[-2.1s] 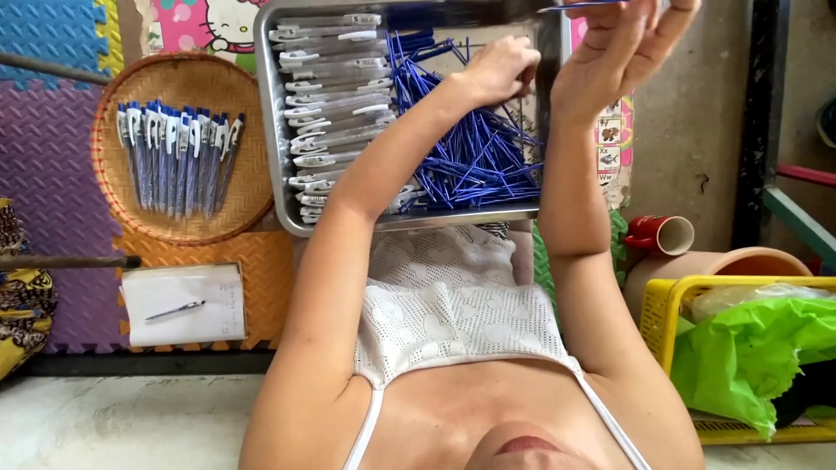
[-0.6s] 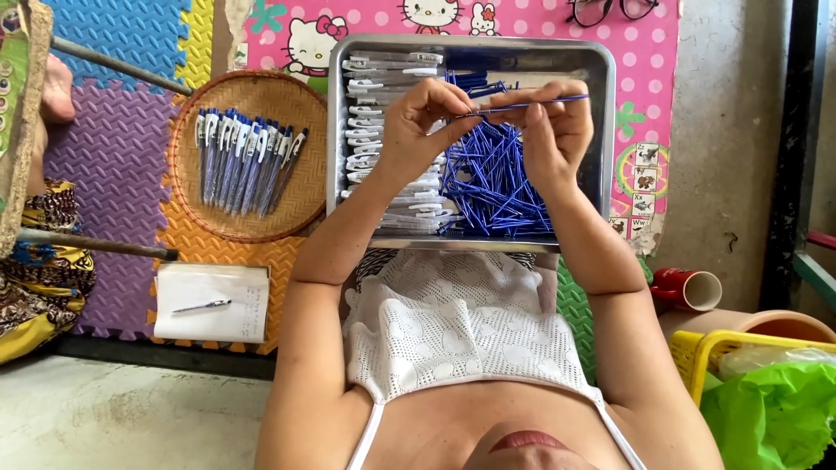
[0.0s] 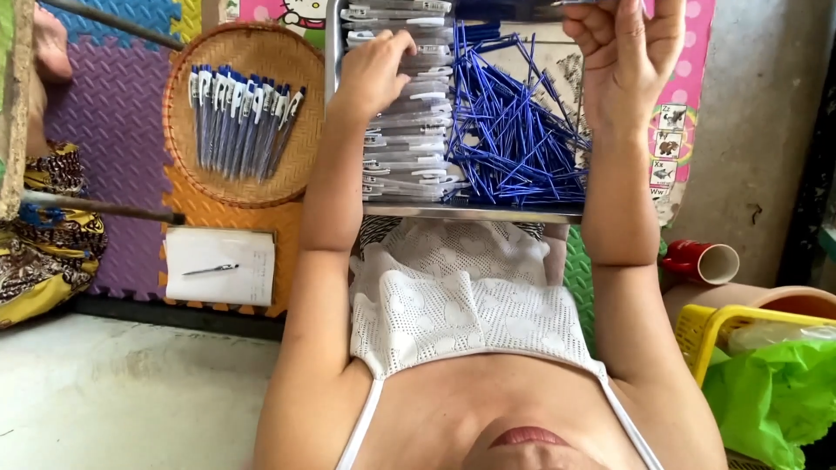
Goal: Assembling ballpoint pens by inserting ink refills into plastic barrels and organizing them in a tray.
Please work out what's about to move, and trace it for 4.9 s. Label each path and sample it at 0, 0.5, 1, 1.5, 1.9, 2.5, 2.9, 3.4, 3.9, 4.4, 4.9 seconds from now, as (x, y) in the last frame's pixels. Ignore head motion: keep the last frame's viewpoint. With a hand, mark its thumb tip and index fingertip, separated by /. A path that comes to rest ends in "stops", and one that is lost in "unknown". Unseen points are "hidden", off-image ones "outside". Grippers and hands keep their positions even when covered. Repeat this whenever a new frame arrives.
blue ink refill: (604, 1) (611, 16) (580, 17) (609, 71) (590, 78) (583, 33) (514, 81) (516, 66) (530, 66) (507, 94) (544, 104)
clear pen barrel with white clip: hidden hidden hidden (450, 35) (446, 31) (498, 72) (505, 91) (510, 79) (530, 65) (473, 80) (470, 71)
small metal spring: (521, 48) (543, 28) (543, 42) (542, 57) (528, 60) hidden hidden hidden hidden hidden hidden
left hand: (400, 73)/(408, 49) (422, 43)/(430, 15) (426, 29)/(429, 21) (405, 24)/outside (399, 22)/(406, 0) (474, 97)/(484, 75) (486, 112)/(511, 100) (493, 107)/(520, 92) (489, 94)/(504, 62) (474, 91)/(480, 68) (462, 79)/(464, 52)
right hand: (630, 4)/outside (609, 23)/outside (606, 20)/outside (598, 74)/(609, 61) (582, 82)/(591, 72) (556, 48)/(562, 27) (589, 69)/(550, 12) (589, 60)/(551, 6) (569, 59)/(562, 40) (549, 109)/(539, 97) (569, 114)/(558, 96)

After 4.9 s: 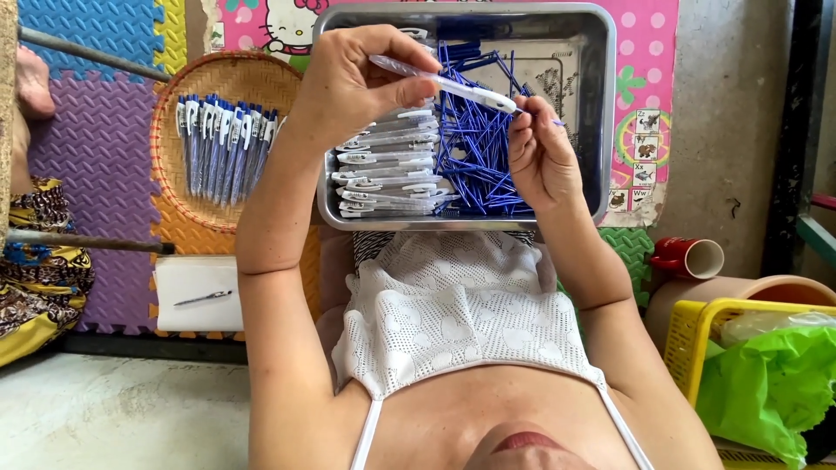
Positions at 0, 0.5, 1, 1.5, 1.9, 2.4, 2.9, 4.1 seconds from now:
blue ink refill: (520, 110) (539, 109) (603, 98) (585, 71) (636, 102) (572, 123) (528, 122) hidden
clear pen barrel with white clip: (444, 84) (430, 73) (428, 87) (418, 99) (404, 101) (425, 122) (485, 136) (395, 102)
left hand: (437, 91)/(437, 65) (421, 73)/(419, 54) (418, 110)/(413, 80) (394, 115)/(389, 91) (366, 111)/(369, 92) (390, 130)/(391, 109) (452, 163)/(446, 138) (419, 152)/(413, 130)
right hand: (545, 118)/(533, 101) (558, 109)/(542, 101) (607, 97)/(595, 89) (563, 75)/(558, 68) (605, 101)/(626, 82) (568, 133)/(573, 106) (584, 112)/(591, 64) (510, 74)/(511, 68)

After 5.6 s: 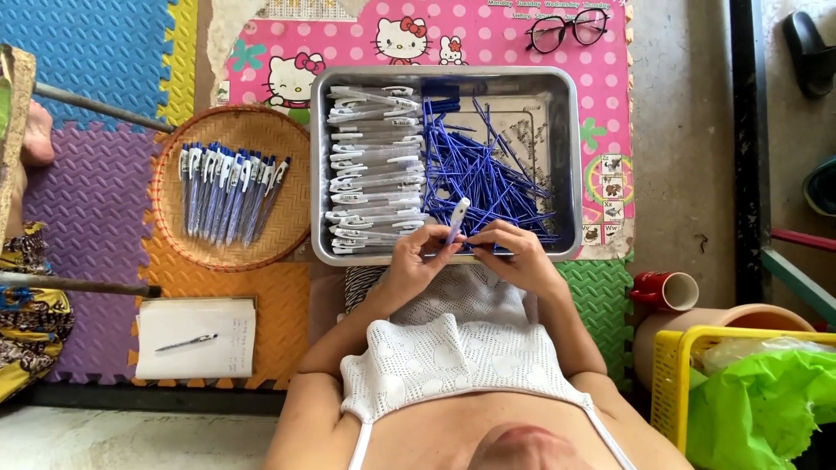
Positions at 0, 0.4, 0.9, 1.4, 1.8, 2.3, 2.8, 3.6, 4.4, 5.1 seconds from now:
clear pen barrel with white clip: (456, 222) (470, 229) (455, 190) (452, 128) (465, 140) (495, 189) (495, 192) (507, 190) (499, 196) (491, 212)
blue pen plunger: (478, 243) (478, 247) (517, 214) (494, 181) (490, 193) (573, 154) (582, 159) (556, 150) (537, 183) (524, 207)
left hand: (460, 246)/(459, 235) (464, 248)/(459, 233) (451, 219)/(451, 197) (452, 182)/(451, 151) (456, 189)/(455, 160) (471, 223)/(476, 196) (474, 227)/(479, 198) (487, 235)/(491, 191) (482, 250)/(502, 213) (463, 217)/(478, 204)
right hand: (474, 251)/(471, 244) (469, 255)/(469, 245) (501, 216)/(505, 202) (487, 199)/(480, 192) (496, 197)/(489, 179) (598, 163)/(585, 139) (600, 161)/(593, 143) (541, 158)/(532, 157) (532, 177)/(521, 159) (534, 205)/(482, 201)

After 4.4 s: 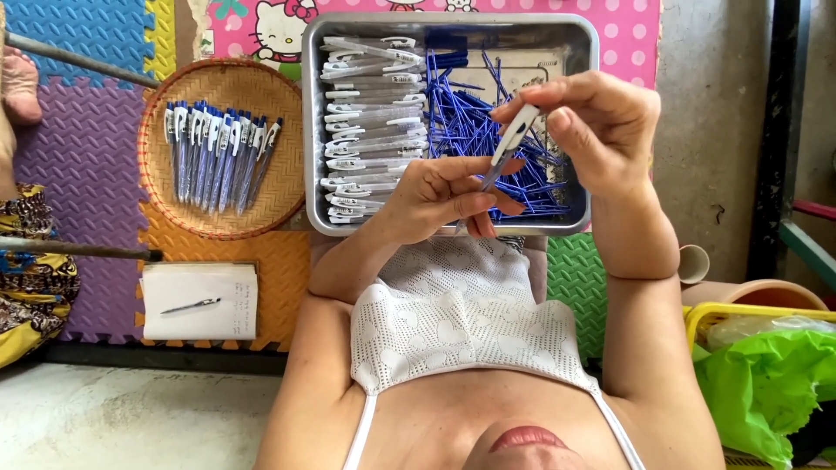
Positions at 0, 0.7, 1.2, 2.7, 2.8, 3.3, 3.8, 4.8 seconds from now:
clear pen barrel with white clip: (508, 146) (495, 166) (488, 185) (269, 148) stops
blue pen plunger: (551, 131) (534, 159) (520, 172) hidden hidden hidden hidden hidden
left hand: (487, 205)/(510, 165) (468, 170)/(484, 155) (462, 197)/(477, 182) (433, 137)/(441, 126) (459, 128)/(463, 125) (494, 111)/(496, 100) (492, 103)/(495, 108) (508, 66)/(504, 68)
right hand: (547, 120)/(535, 99) (546, 156)/(489, 152) (471, 190)/(502, 131) (536, 164)/(535, 140) (538, 160)/(537, 136) (565, 62)/(587, 9) (537, 93)/(535, 90) (512, 74)/(516, 52)

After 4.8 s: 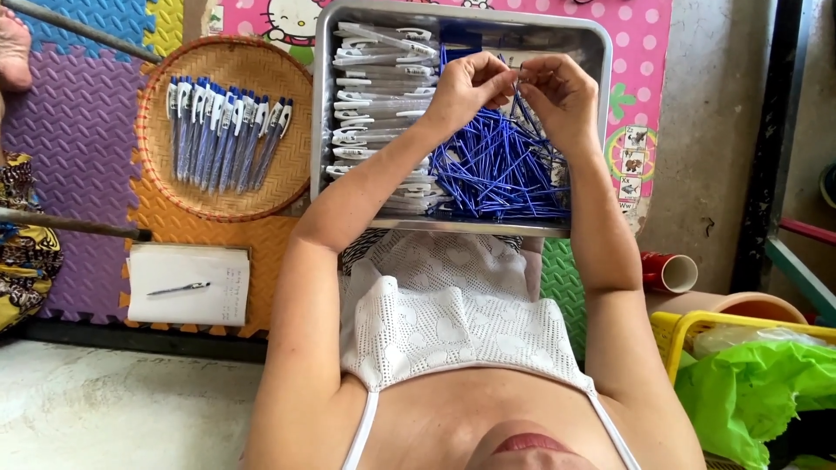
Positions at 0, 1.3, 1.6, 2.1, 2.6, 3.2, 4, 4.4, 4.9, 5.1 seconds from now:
blue ink refill: hidden (511, 81) (526, 73) (596, 85) (677, 203) (549, 102) (571, 91) (605, 176) (586, 147) (614, 192)
small metal spring: (515, 77) (488, 31) (452, 21) (499, 69) (563, 148) (475, 77) (514, 95) (527, 117) (542, 145) (547, 154)
left hand: (517, 80)/(513, 81) (481, 41)/(486, 35) (448, 32)/(448, 16) (477, 74)/(480, 60) (488, 171)/(481, 173) (443, 77)/(447, 69) (313, 83)/(421, 20) (313, 152)/(440, 113) (311, 123)/(417, 75) (399, 216)/(434, 134)
right hand: (520, 87)/(525, 66) (521, 96)/(532, 93) (534, 94)/(539, 67) (584, 88)/(591, 74) (655, 213)/(674, 181) (536, 100)/(543, 93) (579, 98)/(566, 82) (612, 187)/(612, 174) (604, 145)/(599, 133) (610, 192)/(611, 182)

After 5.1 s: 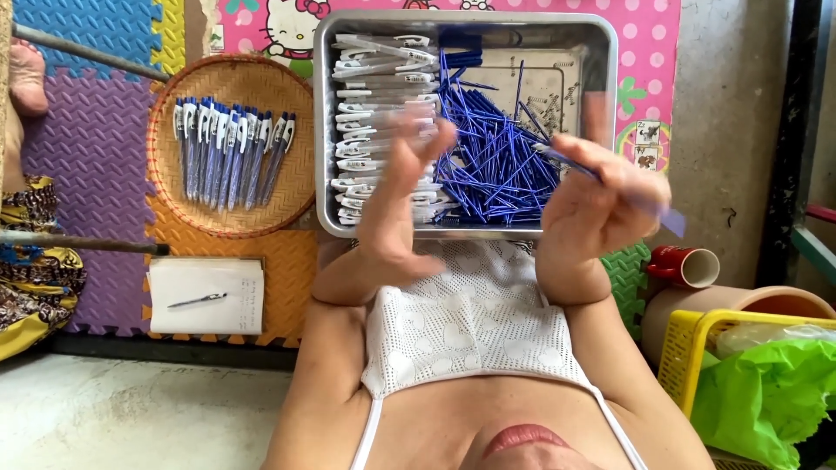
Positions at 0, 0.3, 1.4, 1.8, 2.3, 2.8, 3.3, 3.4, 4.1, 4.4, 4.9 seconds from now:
blue ink refill: (611, 185) (578, 109) (569, 79) (541, 77) (504, 42) hidden hidden hidden hidden hidden hidden
clear pen barrel with white clip: hidden hidden (448, 59) (445, 69) (455, 115) (436, 102) (400, 81) (399, 78) (426, 81) (430, 75) (458, 85)
blue pen plunger: hidden hidden hidden hidden hidden hidden hidden hidden (483, 97) (482, 62) (503, 27)
small metal spring: (541, 149) (533, 126) (509, 57) (484, 73) hidden hidden hidden hidden hidden hidden hidden
left hand: (391, 218)/(421, 135) (329, 133)/(416, 74) (465, 54)/(460, 44) (470, 75)/(463, 61) (471, 106)/(475, 91) (453, 85)/(460, 50) (394, 56)/(406, 20) (391, 55)/(402, 18) (448, 97)/(451, 78) (450, 94)/(455, 75) (472, 100)/(481, 68)
right hand: (606, 186)/(608, 175) (595, 116)/(589, 97) (546, 75)/(553, 62) (523, 80)/(530, 69) (481, 76)/outside (559, 48)/(564, 13) (498, 84)/(489, 65) (485, 69)/(478, 51) (489, 104)/(479, 85) (488, 63)/(490, 45) (505, 17)/(507, 5)

